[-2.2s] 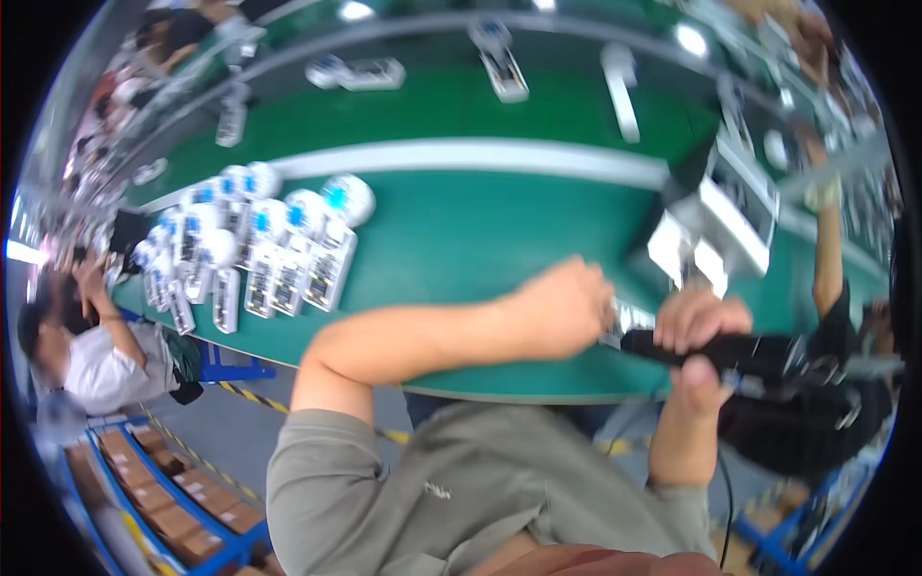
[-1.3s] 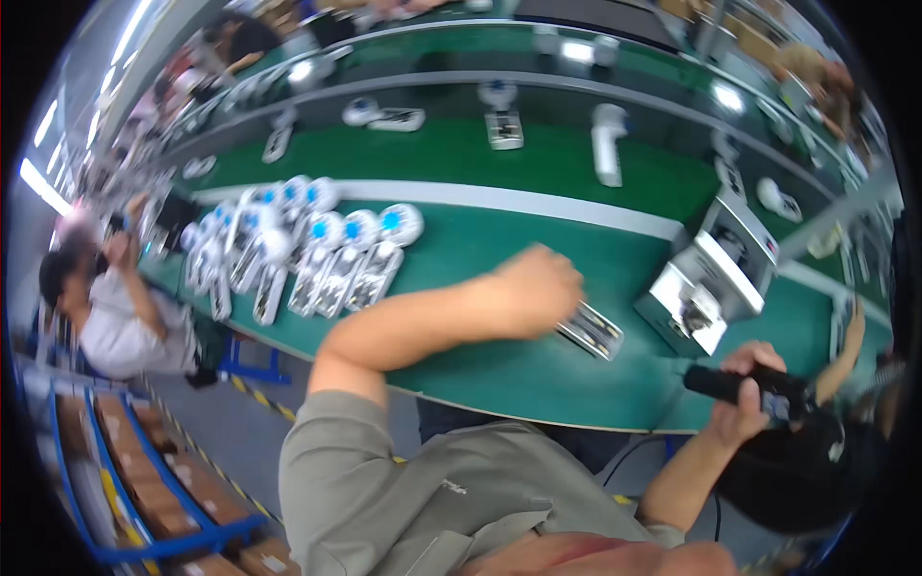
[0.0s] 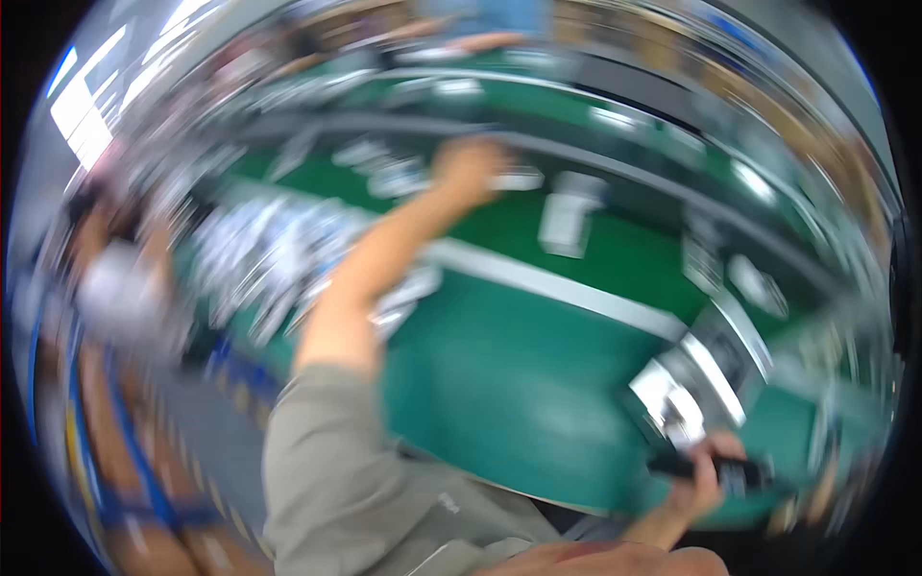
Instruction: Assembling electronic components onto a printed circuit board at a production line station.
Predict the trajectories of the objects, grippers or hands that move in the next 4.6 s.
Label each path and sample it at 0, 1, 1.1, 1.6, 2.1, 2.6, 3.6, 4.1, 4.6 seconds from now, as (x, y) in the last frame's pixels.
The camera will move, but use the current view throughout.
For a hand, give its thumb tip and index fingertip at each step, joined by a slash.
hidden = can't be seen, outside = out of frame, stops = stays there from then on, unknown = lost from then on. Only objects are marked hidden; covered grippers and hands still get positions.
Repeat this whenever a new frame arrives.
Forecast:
black electric screwdriver: (713, 471) (705, 420) hidden hidden hidden hidden (763, 456) (724, 424) (670, 417)
white handheld fan with exposed circuit board: (497, 176) (538, 408) (555, 411) (532, 409) (545, 413) (548, 419) (571, 422) (583, 419) (584, 422)
left hand: (495, 174)/(505, 164) (542, 417)/(547, 403) (553, 420)/(556, 408) (531, 431)/(525, 411) (533, 431)/(530, 409) (551, 410)/(551, 389) (558, 415)/(574, 403) (557, 424)/(578, 410) (560, 424)/(579, 411)
right hand: (696, 460)/(716, 447) (729, 391)/(720, 388) (733, 427)/(725, 422) (712, 454)/(697, 427) (706, 443)/(698, 419) (717, 422)/(716, 400) (785, 448)/(786, 417) (751, 418)/(742, 396) (696, 431)/(684, 385)

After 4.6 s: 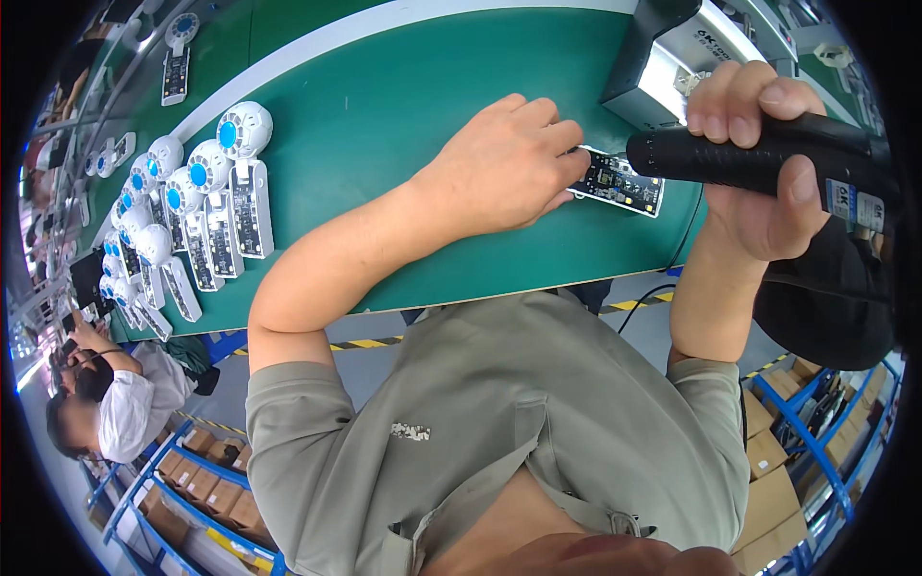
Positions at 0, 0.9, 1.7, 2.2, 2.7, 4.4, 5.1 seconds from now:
black electric screwdriver: (756, 161) (838, 204) (792, 199) (788, 191) (818, 180) (767, 243) (824, 203)
white handheld fan with exposed circuit board: (591, 173) (588, 178) (599, 171) (600, 168) (600, 177) (594, 169) (594, 194)

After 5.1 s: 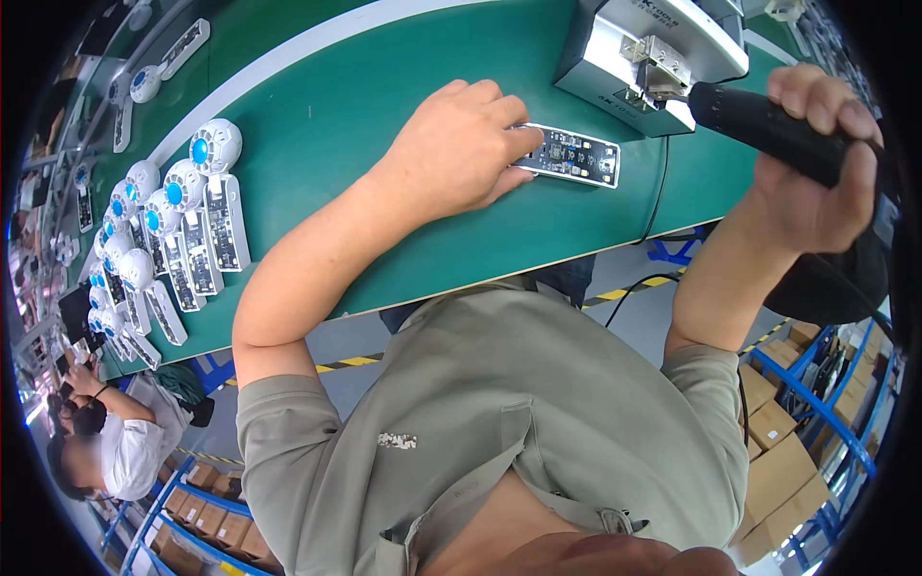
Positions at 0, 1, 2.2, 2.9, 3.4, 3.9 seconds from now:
black electric screwdriver: (789, 138) (674, 147) (739, 163) (805, 165) (762, 145) (690, 119)
white handheld fan with exposed circuit board: (545, 150) (474, 156) (204, 57) (147, 101) stops
white handheld fan with exposed circuit board: hidden hidden outside (407, 50) (546, 160) (552, 165)
left hand: (515, 163)/(529, 135) (525, 163)/(533, 138) (188, 74)/(194, 52) (371, 48)/(381, 28) (520, 185)/(528, 151) (520, 185)/(530, 153)
right hand: (859, 198)/(848, 120) (731, 183)/(683, 100) (722, 151)/(728, 112) (838, 164)/(838, 116) (821, 155)/(808, 79) (743, 134)/(691, 48)

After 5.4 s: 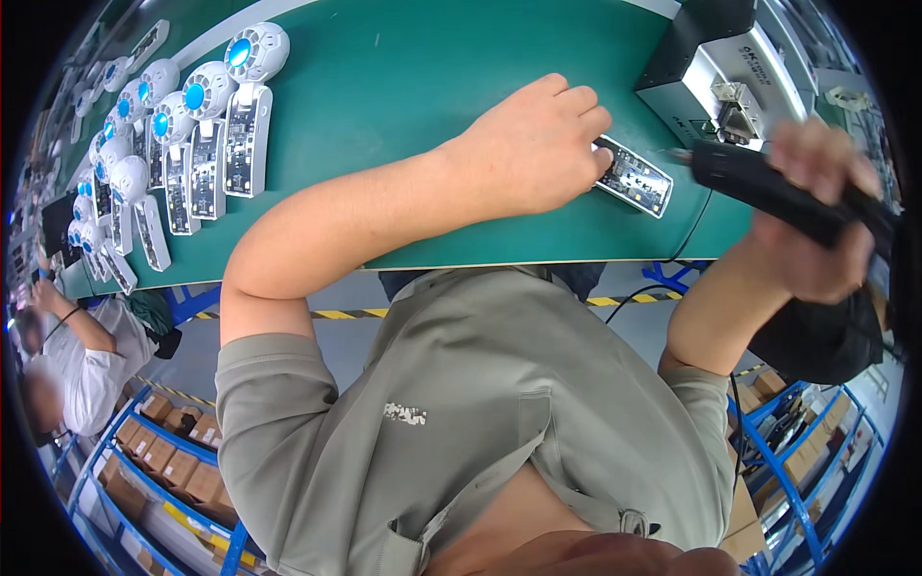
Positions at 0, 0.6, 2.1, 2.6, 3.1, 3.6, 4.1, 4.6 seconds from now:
black electric screwdriver: (785, 194) (821, 198) (821, 207) (796, 219) (793, 216) (831, 198) (777, 213) (831, 211)
right hand: (856, 252)/(848, 183) (868, 242)/(864, 185) (868, 247)/(868, 187) (824, 241)/(824, 178) (815, 236)/(814, 181) (872, 248)/(873, 182) (828, 269)/(823, 181) (885, 288)/(887, 224)

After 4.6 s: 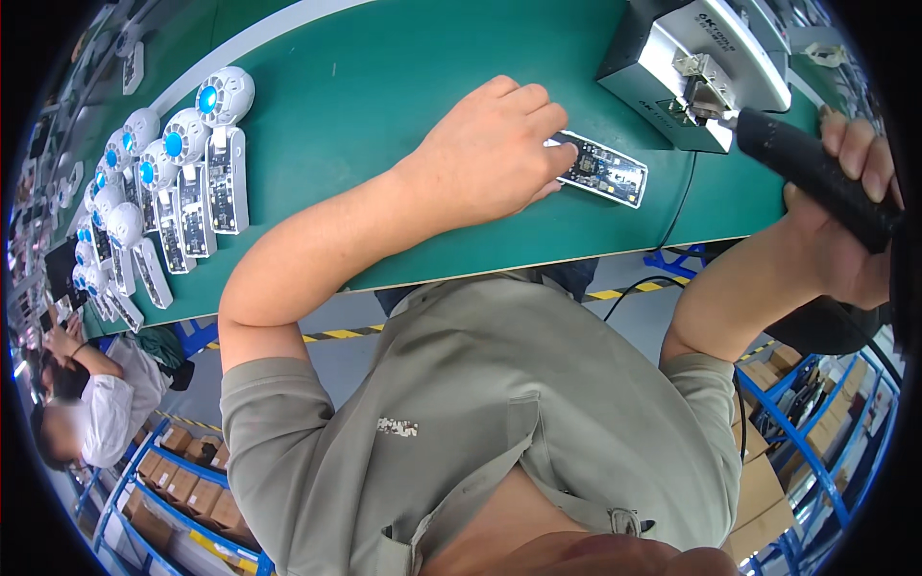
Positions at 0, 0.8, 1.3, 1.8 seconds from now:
black electric screwdriver: (818, 176) (782, 180) (730, 186) (714, 188)
right hand: (887, 253)/(882, 181) (854, 231)/(839, 147) (784, 237)/(760, 133) (751, 257)/(726, 157)

